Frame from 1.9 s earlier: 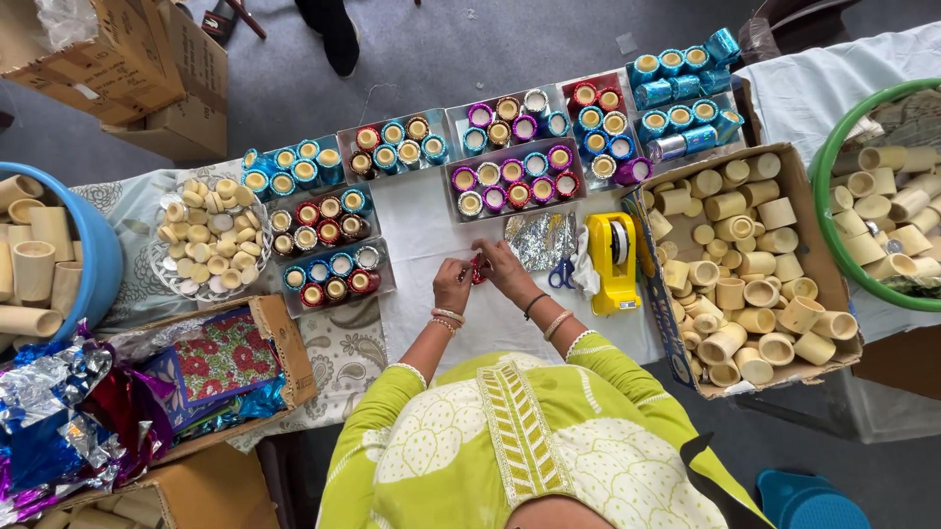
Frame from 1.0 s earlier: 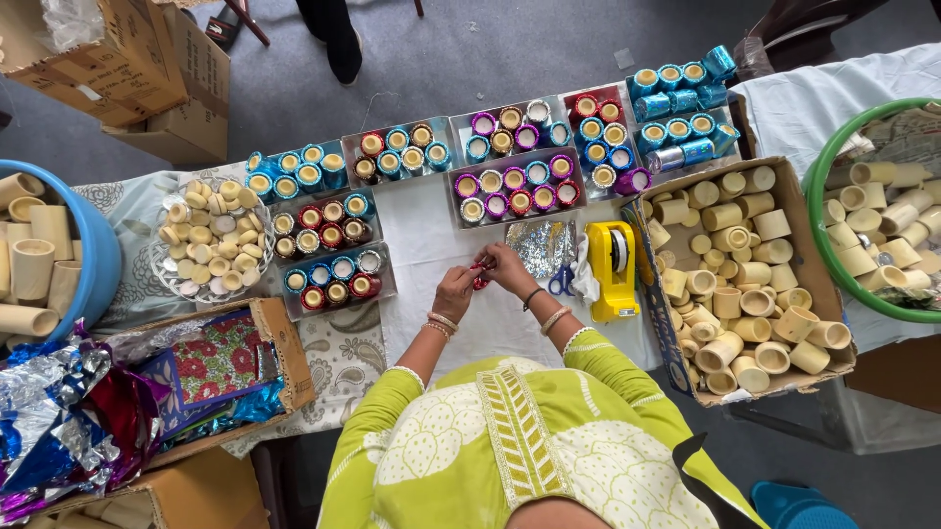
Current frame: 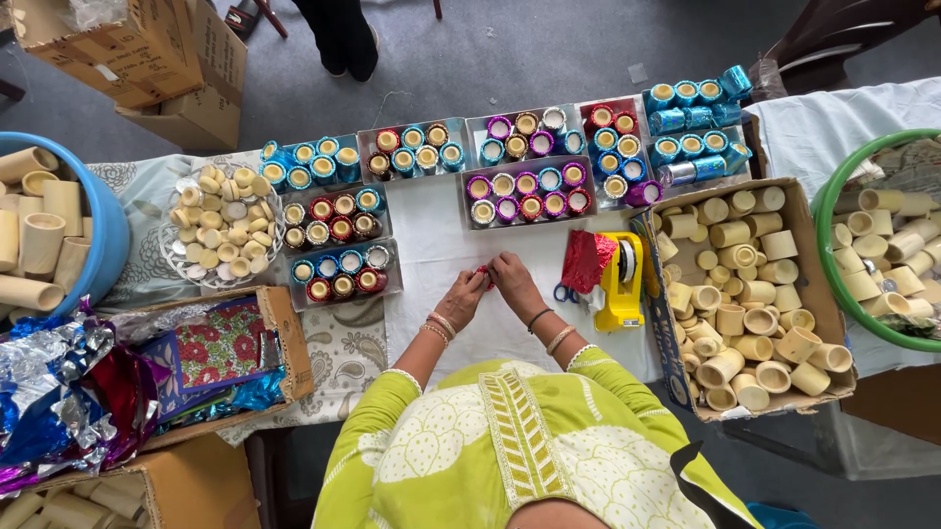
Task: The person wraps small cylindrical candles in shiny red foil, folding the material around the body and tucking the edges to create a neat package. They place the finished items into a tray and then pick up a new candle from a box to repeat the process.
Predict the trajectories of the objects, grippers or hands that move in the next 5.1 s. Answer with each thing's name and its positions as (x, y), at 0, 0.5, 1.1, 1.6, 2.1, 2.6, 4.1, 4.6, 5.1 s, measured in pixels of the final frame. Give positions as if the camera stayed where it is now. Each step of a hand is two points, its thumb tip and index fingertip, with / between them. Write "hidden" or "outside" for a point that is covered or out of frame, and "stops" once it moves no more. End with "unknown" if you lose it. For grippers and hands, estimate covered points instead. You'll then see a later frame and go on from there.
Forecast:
left hand: (474, 293)/(490, 276) (473, 291)/(486, 273) (474, 288)/(488, 275) (472, 288)/(487, 272) (472, 295)/(487, 277) (467, 289)/(483, 265) (484, 282)/(485, 261) (480, 265)/(481, 256) (481, 264)/(480, 260)
right hand: (490, 271)/(491, 267) (499, 292)/(488, 276) (512, 286)/(501, 273) (491, 277)/(492, 271) (492, 275)/(491, 271) (504, 293)/(493, 268) (497, 268)/(497, 257) stops

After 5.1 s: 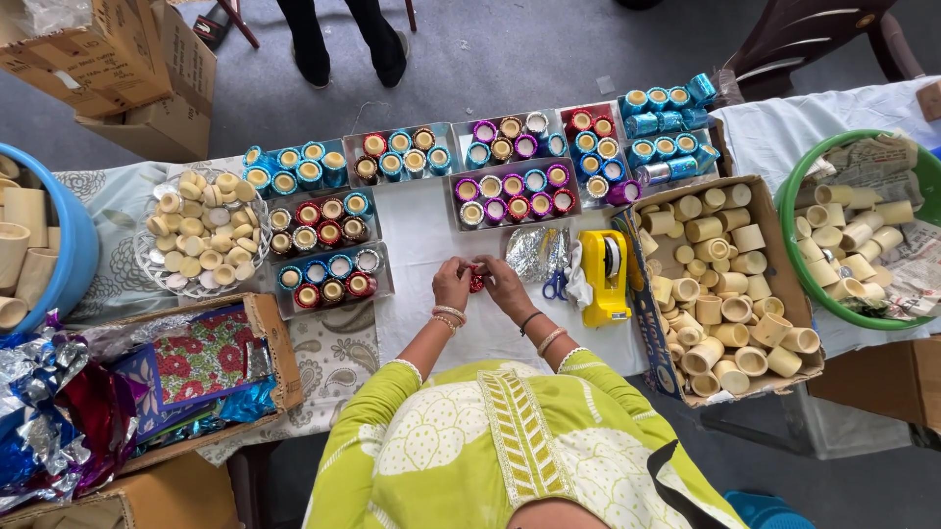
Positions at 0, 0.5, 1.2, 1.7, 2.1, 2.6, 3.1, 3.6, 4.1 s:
left hand: (469, 269)/(467, 265) (473, 274)/(472, 270) (468, 290)/(464, 268) stops
right hand: (483, 276)/(478, 257) (477, 275)/(477, 256) (476, 275)/(477, 268) (473, 287)/(470, 279) (487, 283)/(482, 275) (643, 301)/(642, 297) (616, 299)/(624, 301) (625, 309)/(624, 302) (618, 322)/(619, 319)

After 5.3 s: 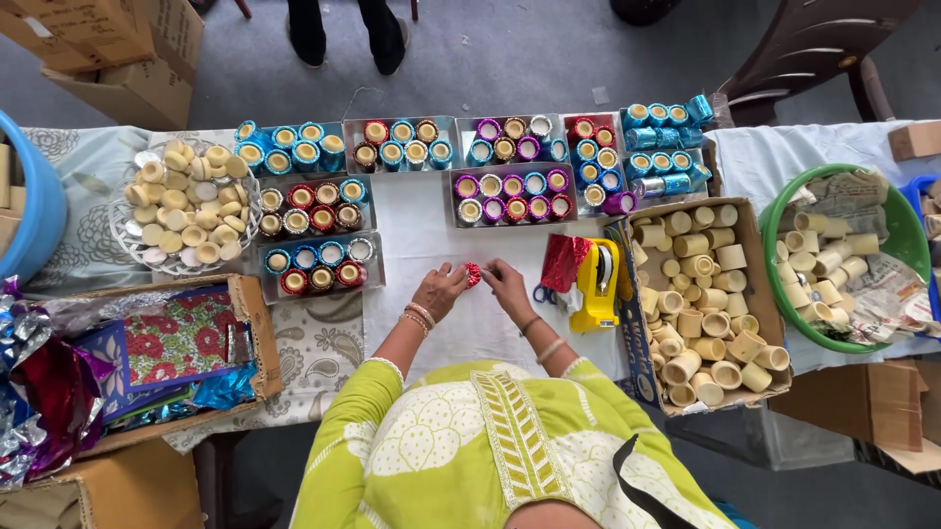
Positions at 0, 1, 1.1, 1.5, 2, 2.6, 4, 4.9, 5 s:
red foil-wrapped cylindrical candle: (470, 273) (470, 274) (470, 273) (471, 274) (469, 273) (467, 278) (492, 268) stops
left hand: (457, 284)/(464, 275) (459, 284)/(467, 271) (456, 283)/(467, 266) (459, 284)/(470, 267) (477, 293)/(478, 258) (464, 270)/(466, 256) (467, 281)/(485, 264) (479, 273)/(486, 262) (480, 268)/(482, 261)
right hand: (482, 271)/(485, 271) (468, 272)/(486, 256) (467, 272)/(487, 258) (471, 270)/(487, 260) (506, 274)/(500, 282) (501, 298)/(500, 302) (485, 279)/(491, 251) (501, 268)/(493, 253) (505, 270)/(492, 253)

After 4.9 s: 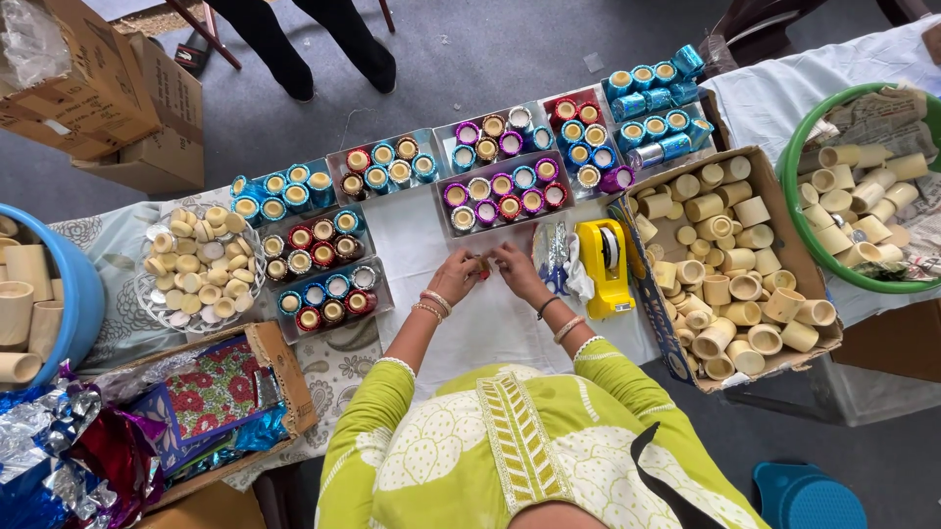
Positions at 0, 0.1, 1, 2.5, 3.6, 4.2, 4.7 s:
right hand: (498, 267)/(487, 253) (501, 268)/(484, 254) (478, 275)/(476, 268) (493, 265)/(491, 260) (541, 271)/(539, 256) (626, 301)/(631, 299) (627, 304)/(629, 300)

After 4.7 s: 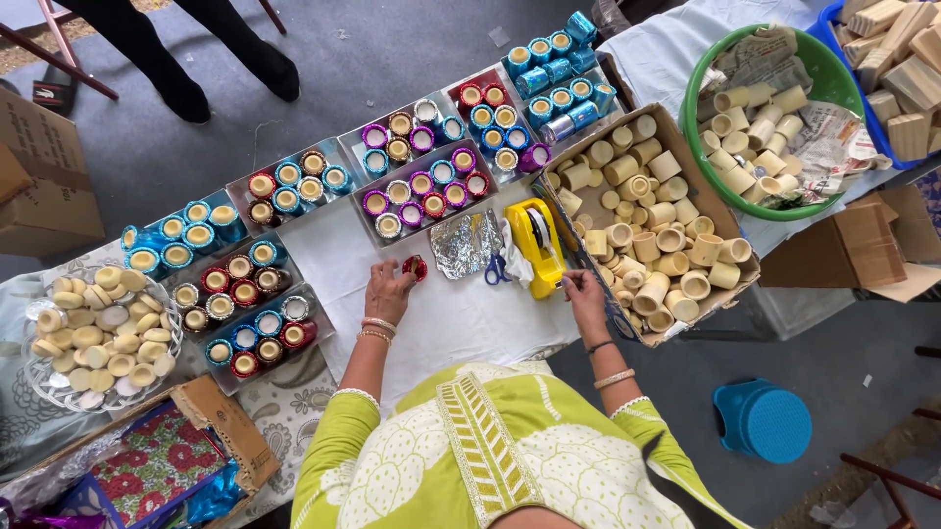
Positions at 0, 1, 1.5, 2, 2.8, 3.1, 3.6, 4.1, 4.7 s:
left hand: (410, 283)/(414, 278) (411, 288)/(410, 283) (405, 287)/(408, 282) (405, 287)/(405, 280) (410, 285)/(406, 280) (410, 284)/(406, 281) (410, 286)/(406, 278) (409, 288)/(404, 278) (402, 272)/(398, 258)
right hand: (563, 278)/(564, 274) (441, 279)/(446, 275) (411, 274)/(414, 267) (410, 278)/(409, 269) (412, 279)/(412, 275) (415, 280)/(414, 276) (415, 284)/(413, 279) (429, 268)/(425, 258) (415, 268)/(410, 257)

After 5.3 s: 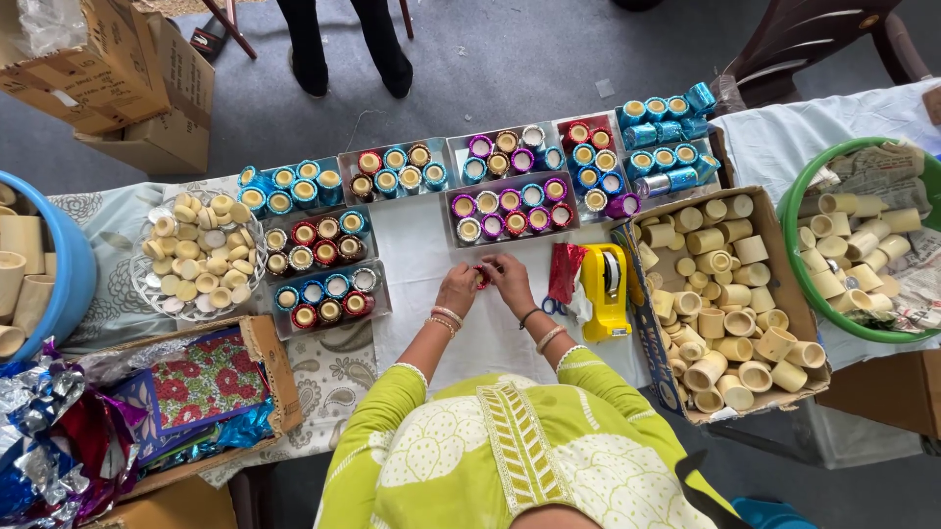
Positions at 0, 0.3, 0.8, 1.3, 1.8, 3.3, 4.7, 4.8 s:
left hand: (475, 277)/(477, 275) (477, 280)/(477, 278) (474, 268)/(470, 268) (473, 269)/(472, 267) (471, 270)/(470, 266) (471, 268)/(471, 263) (467, 296)/(478, 281) (465, 293)/(476, 281)
right hand: (488, 263)/(485, 259) (481, 270)/(484, 269) (482, 270)/(484, 268) (482, 275)/(480, 269) (480, 273)/(478, 266) (479, 284)/(478, 277) (484, 294)/(481, 284) (482, 293)/(482, 284)

